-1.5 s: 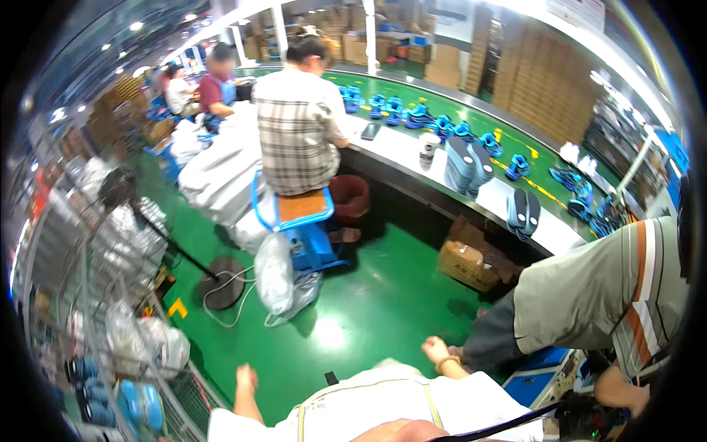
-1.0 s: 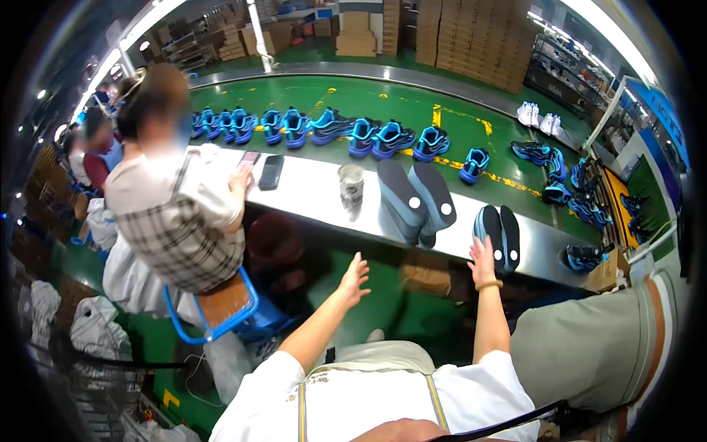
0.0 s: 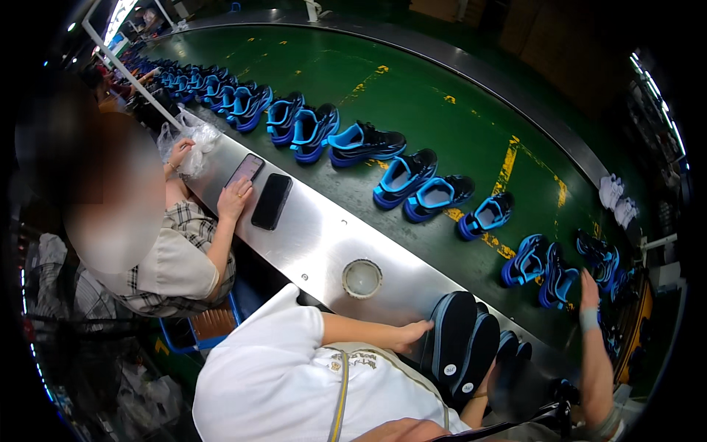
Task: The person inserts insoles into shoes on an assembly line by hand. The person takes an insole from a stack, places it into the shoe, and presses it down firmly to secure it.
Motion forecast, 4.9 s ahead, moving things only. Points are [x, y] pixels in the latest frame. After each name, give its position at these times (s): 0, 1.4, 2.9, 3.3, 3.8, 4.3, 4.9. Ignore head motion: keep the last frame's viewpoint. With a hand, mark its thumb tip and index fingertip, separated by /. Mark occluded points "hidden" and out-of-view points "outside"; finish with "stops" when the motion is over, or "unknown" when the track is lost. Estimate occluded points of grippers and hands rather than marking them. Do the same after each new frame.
black and blue sneaker: [366, 145] [435, 178] [454, 211] [454, 211] [455, 212] [440, 214] [437, 209]
black insole with blue underside: [452, 337] [473, 330] [460, 220] [457, 224] [466, 227] [445, 220] [443, 220]
left hand: [436, 319]/[426, 325] [436, 231]/[440, 223] [470, 197]/[459, 204] [467, 200]/[459, 204] [466, 214]/[473, 196] [441, 203]/[448, 188] [446, 142]/[444, 139]
right hand: [497, 357]/[481, 347] [438, 368]/[466, 360] [456, 233]/[455, 234] [453, 245]/[454, 239] [447, 246]/[455, 249] [429, 262]/[433, 251] [488, 395]/[509, 380]

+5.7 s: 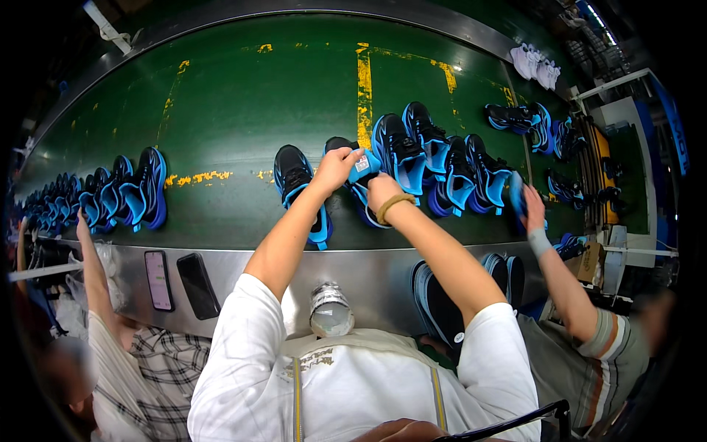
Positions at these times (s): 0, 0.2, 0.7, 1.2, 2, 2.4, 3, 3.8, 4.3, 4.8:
black and blue sneaker: [399, 155] [399, 155] [399, 155] [399, 155] [399, 155] [399, 155] [399, 155] [406, 193] stops
black insole with blue underside: [366, 187] [370, 191] [367, 190] [371, 196] [379, 208] [359, 189] [364, 188] [373, 187] stops
black insole with blue underside: hidden hidden hidden hidden hidden hidden hidden [434, 206] [411, 196] [411, 195]
left hand: [361, 152]/[354, 166] [366, 157]/[360, 169] [364, 160]/[360, 170] [363, 161]/[358, 170] [370, 201]/[367, 182] [343, 169]/[343, 159] [420, 142]/[410, 134] [421, 168]/[398, 172] [409, 166]/[391, 181] [416, 173]/[396, 179]
right hand: [370, 194]/[372, 191] [372, 200]/[375, 189] [370, 195]/[373, 195] [373, 207]/[370, 196] [395, 250]/[388, 240] [368, 232]/[365, 214] [473, 322]/[484, 305] [454, 234]/[457, 231] [424, 211]/[424, 208] [415, 208]/[417, 207]

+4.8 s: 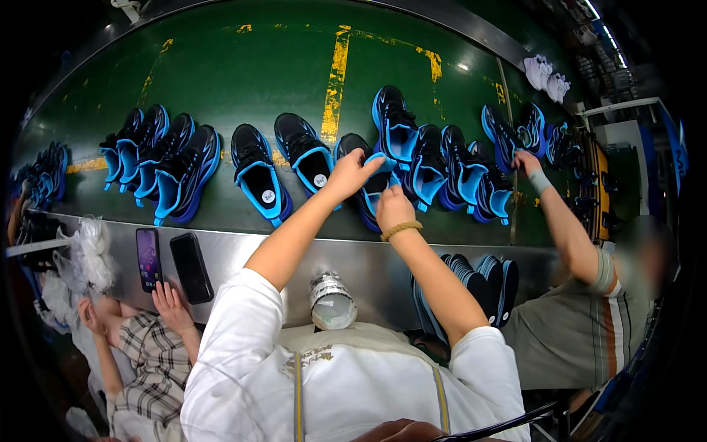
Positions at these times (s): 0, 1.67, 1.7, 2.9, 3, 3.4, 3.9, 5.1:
left hand: [382, 161]/[361, 167] [379, 161]/[356, 171] [379, 161]/[357, 171] [381, 171]/[367, 160] [382, 171]/[367, 163] [381, 174]/[365, 164] [385, 173]/[371, 166] [377, 174]/[362, 164]
right hand: [380, 200]/[383, 198] [381, 214]/[386, 206] [383, 215]/[388, 208] [380, 202]/[381, 201] [374, 199]/[374, 197] [376, 198]/[374, 196] [369, 200]/[367, 175] [362, 187]/[370, 176]

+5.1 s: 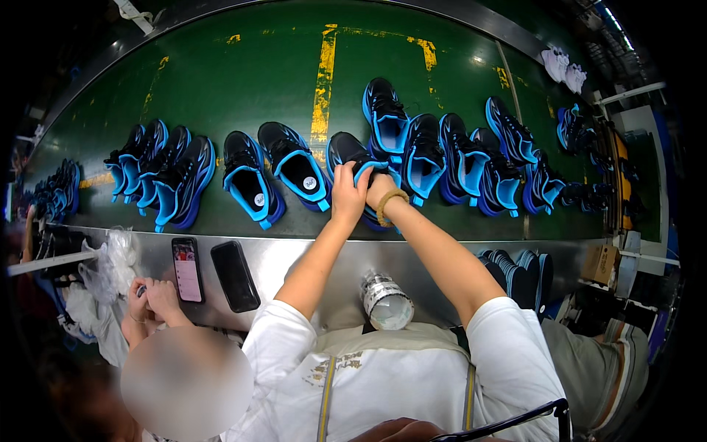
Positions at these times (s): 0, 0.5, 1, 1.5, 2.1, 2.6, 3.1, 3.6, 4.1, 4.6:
black and blue sneaker: [359, 177] [364, 180] [346, 162] [414, 180] [410, 183] [410, 181] [411, 183] [412, 182] [415, 187] [415, 191]
black insole with blue underside: hidden [383, 191] [367, 139] [447, 179] [431, 195] [423, 190] [424, 193] [421, 187] [422, 194] hidden
left hand: [368, 171]/[352, 161] [363, 170]/[347, 164] [332, 136]/[319, 126] [422, 153]/[416, 153] [407, 162]/[395, 160] [421, 165]/[402, 161] [419, 159]/[409, 173] [424, 162]/[410, 173] [422, 167]/[407, 177] [427, 170]/[412, 179]
right hand: [359, 186]/[369, 174] [389, 162]/[382, 173] [371, 137]/[381, 146] [460, 184]/[469, 182] [439, 227]/[447, 202] [439, 207]/[439, 207] [425, 210]/[434, 200] [419, 200]/[418, 198] [426, 210]/[420, 197] [406, 210]/[392, 192]

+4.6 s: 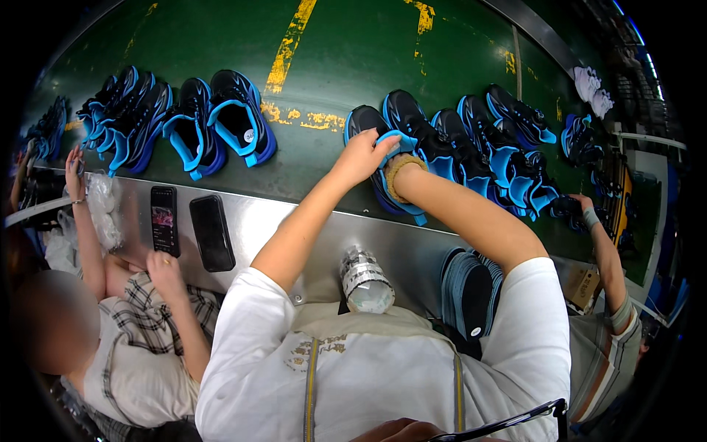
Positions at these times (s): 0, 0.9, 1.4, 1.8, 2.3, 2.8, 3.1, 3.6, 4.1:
black and blue sneaker: [379, 160] [378, 148] [388, 158] [387, 169] [357, 153] [358, 142] [370, 146] [363, 144] [380, 147]
black insole with blue underside: hidden hidden [400, 177] [402, 195] [362, 165] [369, 153] [377, 153] [369, 154] [393, 159]
black insole with blue underside: hidden hidden hidden hidden hidden [513, 299] [514, 300] [528, 256] [487, 251]
left hand: [397, 139]/[380, 146] [411, 171]/[399, 148] [394, 131]/[380, 127] [393, 180]/[391, 176] [346, 138]/[347, 130] [353, 130]/[346, 124] [348, 109]/[343, 114] [353, 124]/[334, 113] [364, 136]/[349, 141]
right hand: [375, 181]/[364, 157] [376, 177]/[374, 163] [395, 211]/[410, 200] [409, 240]/[411, 227] [392, 240]/[395, 208] [495, 331]/[514, 311] [503, 325]/[518, 314] [523, 291]/[536, 273] [489, 286]/[491, 273]

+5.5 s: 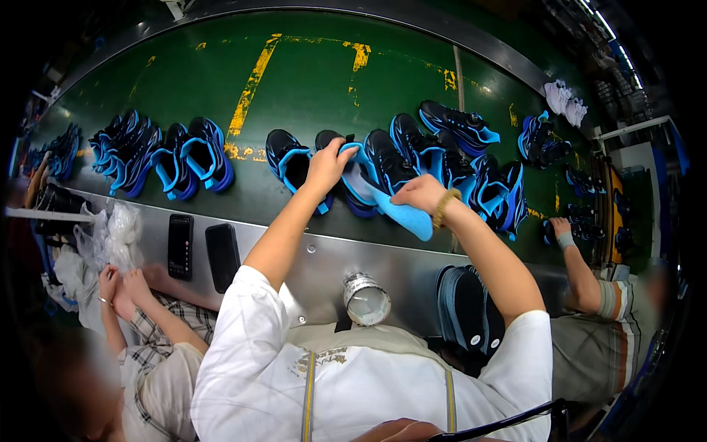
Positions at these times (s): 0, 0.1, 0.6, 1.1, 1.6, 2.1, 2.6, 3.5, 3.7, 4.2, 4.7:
black and blue sneaker: [349, 175] [346, 175] [350, 185] [349, 188] [347, 184] [350, 186] [354, 192] [339, 186] [334, 185] [334, 174] [334, 174]
black and blue sneaker: [389, 161] [389, 161] [389, 161] [389, 161] [389, 161] [389, 161] [389, 161] [389, 161] [389, 161] [389, 161] [395, 189]
black insole with blue underside: [392, 209] [378, 205] [359, 193] [358, 197] [355, 197] [361, 204] [369, 212] hidden hidden hidden hidden
black insole with blue underside: hidden hidden hidden hidden hidden hidden hidden [496, 294] [496, 294] [496, 302] [420, 207]
left hand: [355, 148]/[342, 143] [351, 150]/[339, 155] [355, 166]/[349, 172] [347, 168]/[342, 177] [346, 171]/[340, 176] [345, 173]/[342, 158] [357, 199]/[352, 183] [345, 206]/[339, 198] [339, 191]/[335, 182] [373, 197]/[367, 194] [396, 158]/[384, 170]
right hand: [390, 204]/[396, 203] [370, 205]/[377, 200] [357, 202]/[362, 199] [366, 211]/[366, 209] [363, 222]/[360, 209] [362, 235]/[375, 226] [384, 248]/[383, 239] [453, 270]/[456, 257] [501, 298]/[507, 286] [489, 333]/[506, 328] [436, 227]/[436, 224]

